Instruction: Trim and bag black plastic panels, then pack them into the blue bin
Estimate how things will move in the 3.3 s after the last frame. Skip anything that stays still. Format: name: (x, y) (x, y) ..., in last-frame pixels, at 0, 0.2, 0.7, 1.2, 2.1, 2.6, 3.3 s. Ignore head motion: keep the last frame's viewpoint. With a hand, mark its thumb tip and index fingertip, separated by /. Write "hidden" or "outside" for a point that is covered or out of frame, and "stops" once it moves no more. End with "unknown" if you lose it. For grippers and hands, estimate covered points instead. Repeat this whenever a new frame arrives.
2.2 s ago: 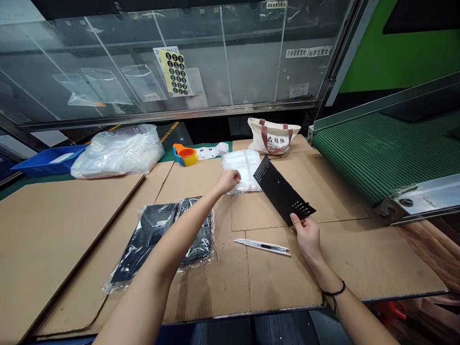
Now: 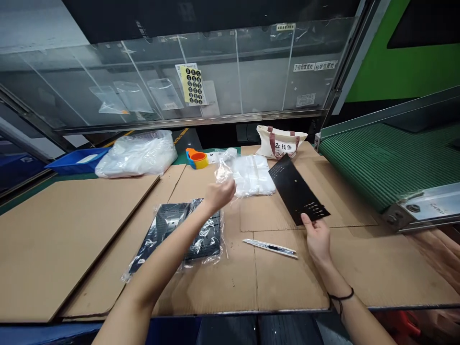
black perforated plastic panel: (298, 191) (302, 212) (280, 238) (272, 251) (265, 228) (226, 233) (219, 231)
clear plastic bag: (226, 172) (232, 187) (244, 204) (253, 219) (268, 223) (230, 235) (223, 234)
left hand: (233, 183)/(227, 186) (243, 188)/(236, 198) (249, 201)/(248, 204) (271, 229)/(272, 208) (252, 308)/(253, 267) (215, 270)/(233, 250) (217, 255)/(229, 250)
right hand: (304, 215)/(301, 217) (322, 237)/(316, 235) (294, 261)/(294, 259) (282, 281)/(283, 274) (272, 277)/(267, 254) (251, 281)/(231, 266) (280, 278)/(276, 277)

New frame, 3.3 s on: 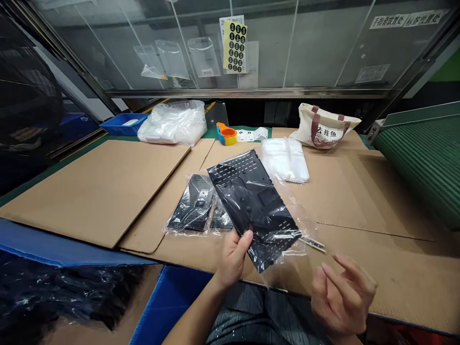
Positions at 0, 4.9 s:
black perforated plastic panel: (253, 208) (232, 202)
clear plastic bag: (257, 211) (232, 205)
left hand: (251, 229)/(261, 227) (247, 219)/(241, 200)

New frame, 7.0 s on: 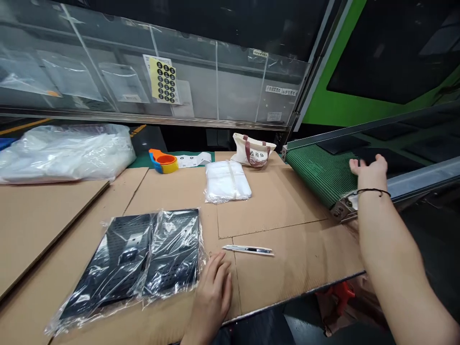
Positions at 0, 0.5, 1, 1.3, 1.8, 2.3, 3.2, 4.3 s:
black perforated plastic panel: (313, 187) (266, 203) (252, 263) (254, 274) (252, 277) (253, 270) (249, 275) (244, 272)
left hand: (226, 275)/(232, 264) (246, 276)/(239, 246) (207, 273)/(212, 266) (206, 270)/(217, 284) (197, 253)/(205, 263) (192, 251)/(224, 253) (188, 253)/(212, 246) (178, 288)/(168, 251)

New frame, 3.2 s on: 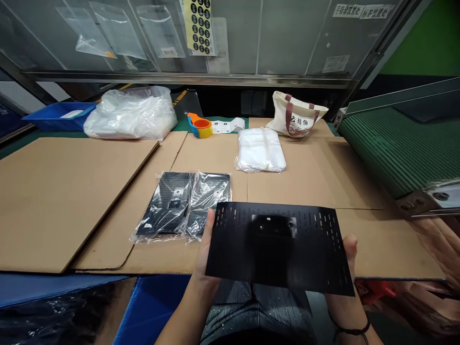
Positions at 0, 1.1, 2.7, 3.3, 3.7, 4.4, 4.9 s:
black perforated plastic panel: (278, 245) (272, 241) (281, 232) (279, 238) (262, 233) (330, 196) (332, 204)
left hand: (217, 211)/(241, 209) (207, 239)/(200, 204) (227, 259)/(207, 222) (227, 246)/(207, 218) (212, 250)/(202, 216) (260, 165)/(261, 160) (246, 161)/(249, 165)
right hand: (349, 234)/(311, 228) (314, 239)/(323, 223) (310, 235)/(339, 202) (320, 240)/(356, 216) (309, 240)/(318, 214) (339, 217)/(334, 219) (340, 225)/(335, 227)

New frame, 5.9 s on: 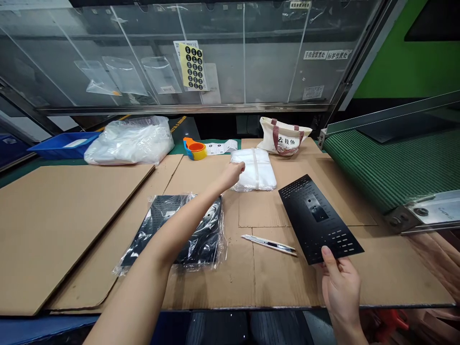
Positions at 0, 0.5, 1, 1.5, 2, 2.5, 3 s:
black perforated plastic panel: (318, 218) (274, 195) (273, 196) (266, 227) (269, 223) (275, 217) (258, 210)
clear plastic bag: (249, 171) (246, 172) (246, 172) (249, 176) (246, 183) (249, 190) (256, 204)
left hand: (243, 172)/(244, 173) (251, 177)/(248, 178) (247, 159)/(244, 159) (245, 173)/(244, 182) (252, 186)/(254, 183) (260, 197)/(260, 187) (288, 226)/(293, 208)
right hand: (324, 246)/(321, 242) (281, 222)/(279, 225) (281, 216)/(280, 221) (293, 241)/(289, 239) (283, 242)/(283, 237) (280, 239)/(280, 238) (267, 244)/(271, 239)

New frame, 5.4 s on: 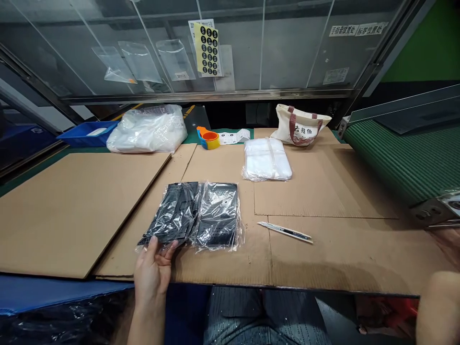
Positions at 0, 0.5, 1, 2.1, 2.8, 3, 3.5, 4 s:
black perforated plastic panel: (411, 121) (411, 121) (411, 121) (411, 96) (254, 267) (252, 262) (257, 260) (256, 259)
silver utility knife: (286, 232) (286, 232) (286, 232) (286, 232) (285, 235) (297, 215) (281, 221) (278, 227)
left hand: (157, 237)/(160, 233) (160, 241)/(154, 246) (162, 257)/(140, 256) (254, 260)/(259, 261) (254, 236)/(267, 235) (256, 234)/(266, 230) (256, 237)/(261, 222) (256, 235)/(263, 225)

